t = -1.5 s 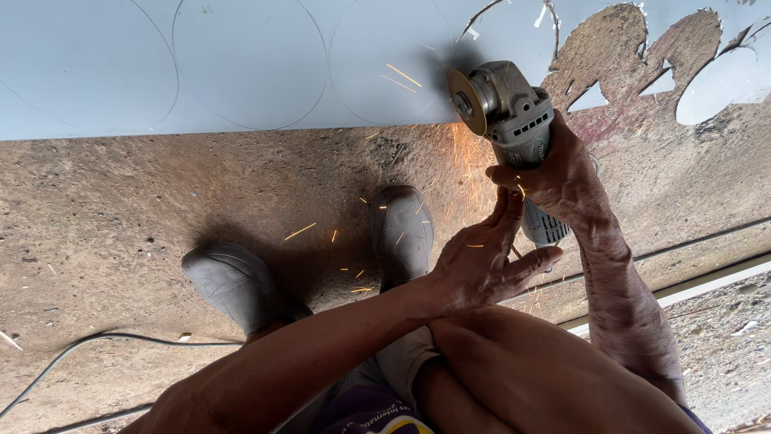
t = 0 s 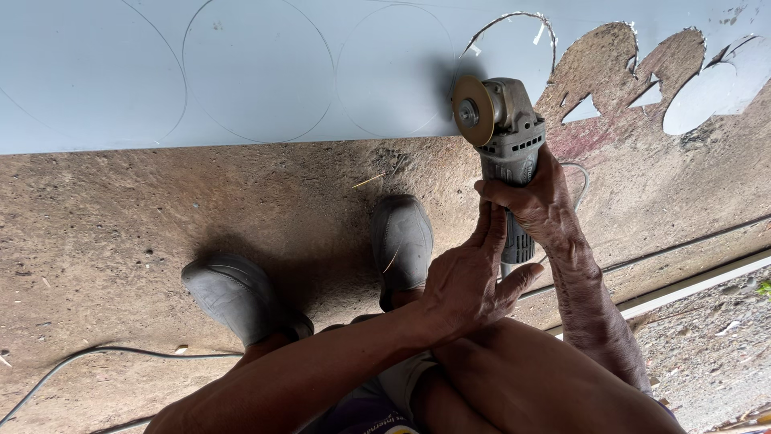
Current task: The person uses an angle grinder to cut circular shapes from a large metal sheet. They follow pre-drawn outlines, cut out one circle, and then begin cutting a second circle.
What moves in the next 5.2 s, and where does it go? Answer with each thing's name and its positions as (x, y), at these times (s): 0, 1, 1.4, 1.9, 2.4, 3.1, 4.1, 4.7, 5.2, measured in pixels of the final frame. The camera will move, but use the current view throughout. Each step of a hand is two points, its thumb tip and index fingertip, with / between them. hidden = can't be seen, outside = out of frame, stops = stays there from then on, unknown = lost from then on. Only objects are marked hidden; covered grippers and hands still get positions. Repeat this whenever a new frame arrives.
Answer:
gray angle grinder: (508, 157) (512, 157) (510, 159) (511, 157) (513, 154) (508, 153) (514, 167) (493, 177) (487, 178)
left hand: (537, 274)/(494, 197) (540, 277)/(497, 192) (535, 277)/(492, 196) (534, 275)/(494, 192) (536, 273)/(493, 191) (534, 270)/(499, 192) (507, 288)/(536, 227) (496, 285)/(500, 218) (501, 291)/(471, 203)
right hand: (480, 189)/(504, 148) (479, 193)/(493, 163) (483, 191)/(500, 156) (483, 186)/(504, 148) (483, 185)/(506, 146) (479, 185)/(504, 135) (484, 188)/(509, 153) (466, 195)/(489, 164) (454, 202)/(480, 167)

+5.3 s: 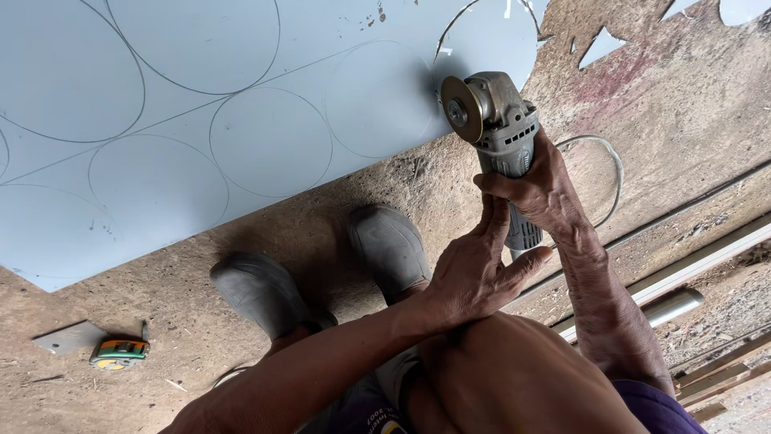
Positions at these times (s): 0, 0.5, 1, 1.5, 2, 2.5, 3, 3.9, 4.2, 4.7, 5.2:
gray angle grinder: (506, 149) (504, 147) (507, 144) (505, 137) (518, 148) (504, 149) (507, 144) (509, 139) (522, 151) (498, 147) (508, 174)
left hand: (544, 261)/(495, 181) (546, 257)/(491, 179) (546, 255)/(491, 175) (545, 247)/(486, 168) (546, 260)/(500, 178) (537, 254)/(485, 183) (541, 254)/(488, 176) (548, 250)/(493, 175) (522, 273)/(548, 229) (516, 261)/(526, 213) (515, 297)/(553, 265)
right hand: (480, 182)/(500, 137) (480, 180)/(500, 132) (481, 177)/(505, 126) (475, 169)/(497, 124) (483, 175)/(499, 147) (476, 180)/(500, 139) (480, 176)/(507, 136) (482, 173)/(503, 126) (490, 183)/(508, 145) (474, 173)/(492, 135) (474, 200)/(503, 158)

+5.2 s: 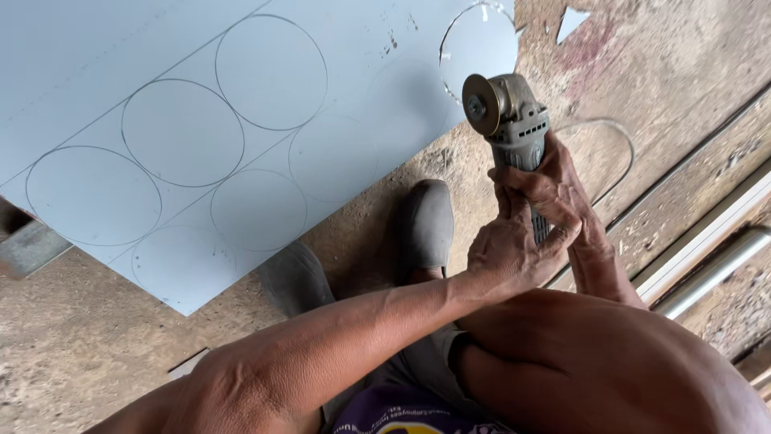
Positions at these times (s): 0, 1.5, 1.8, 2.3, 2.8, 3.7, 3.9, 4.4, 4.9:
gray angle grinder: (518, 147) (499, 135) (499, 130) (499, 128) (516, 139) (494, 138) (495, 134) (495, 130) (493, 137)
left hand: (558, 254)/(583, 214) (537, 221)/(488, 163) (541, 218)/(491, 159) (545, 218)/(493, 158) (556, 231)/(501, 166) (541, 225)/(483, 169) (545, 223)/(485, 164) (540, 230)/(482, 167) (520, 239)/(552, 197)
right hand: (495, 174)/(510, 136) (478, 165)/(495, 123) (474, 160)/(492, 118) (475, 161)/(493, 113) (492, 171)/(507, 138) (472, 168)/(488, 127) stops

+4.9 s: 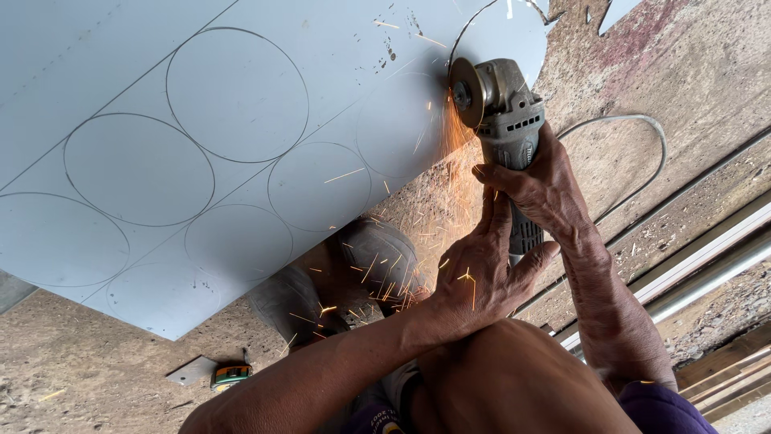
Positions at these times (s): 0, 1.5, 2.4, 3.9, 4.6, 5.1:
gray angle grinder: (511, 143) (528, 79) (567, 86) outside (767, 336) (704, 248)
left hand: (529, 260)/(571, 223) (546, 251)/(495, 185) (551, 255)/(498, 175) (605, 288)/(551, 272) (595, 278)/(552, 227) (457, 257)/(445, 187)
right hand: (480, 174)/(506, 125) (480, 177)/(501, 137) (483, 179)/(502, 133) (688, 262)/(704, 226) (631, 206)/(662, 164) (572, 206)/(563, 189)

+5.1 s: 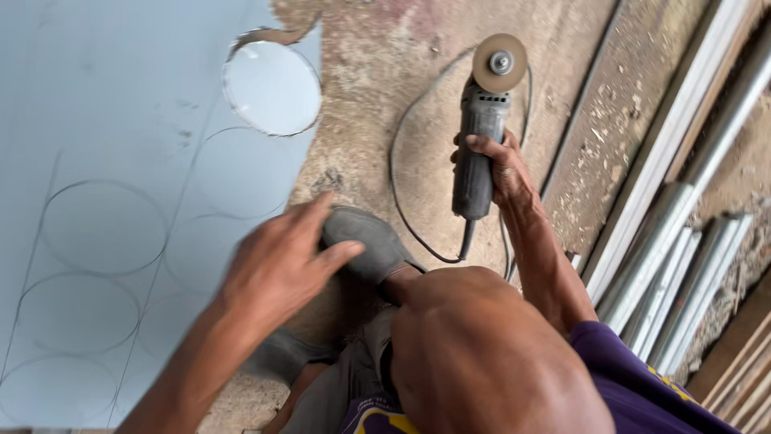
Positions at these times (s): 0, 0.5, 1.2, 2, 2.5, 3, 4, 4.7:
gray angle grinder: (483, 130) (489, 153) (499, 146) stops
round sheet-metal disc: (272, 88) (272, 88) (272, 88) (272, 88) (272, 88) (272, 88) (279, 82) (236, 127)
left hand: (353, 250)/(326, 196) (225, 373)/(178, 313) (201, 403)/(138, 313) (203, 387)/(138, 304) (209, 387)/(142, 308) (210, 388)/(142, 309) (216, 385)/(148, 306) (213, 379)/(154, 302)
right hand: (472, 141)/(468, 129) (478, 163)/(481, 154) (501, 151)/(529, 145) (349, 65)/(336, 95) (374, 74)/(390, 63) (335, 55)/(325, 86) (316, 81)/(329, 67) (268, 159)/(271, 148)

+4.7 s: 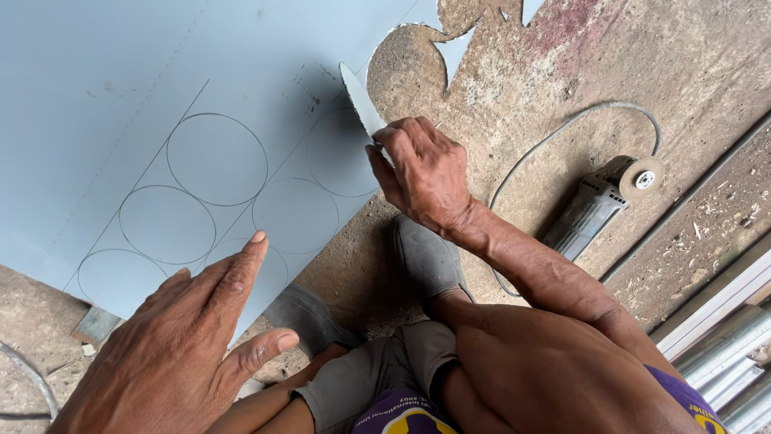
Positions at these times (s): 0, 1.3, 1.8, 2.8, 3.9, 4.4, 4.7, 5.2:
round sheet-metal disc: (365, 111) (424, 95) (377, 166) (515, 91) stops
left hand: (276, 337)/(244, 247) (268, 335)/(238, 250) (272, 335)/(242, 253) (248, 356)/(217, 266) (84, 290)/(8, 211) (124, 358)/(11, 261) (152, 405)/(48, 307) (207, 412)/(107, 312)
right hand: (380, 149)/(389, 141) (460, 110)/(464, 115) (423, 170)/(422, 164) (468, 205)/(470, 188) (467, 302)/(465, 261) (451, 254)/(447, 198) (381, 263)/(345, 209) (416, 295)/(383, 245)

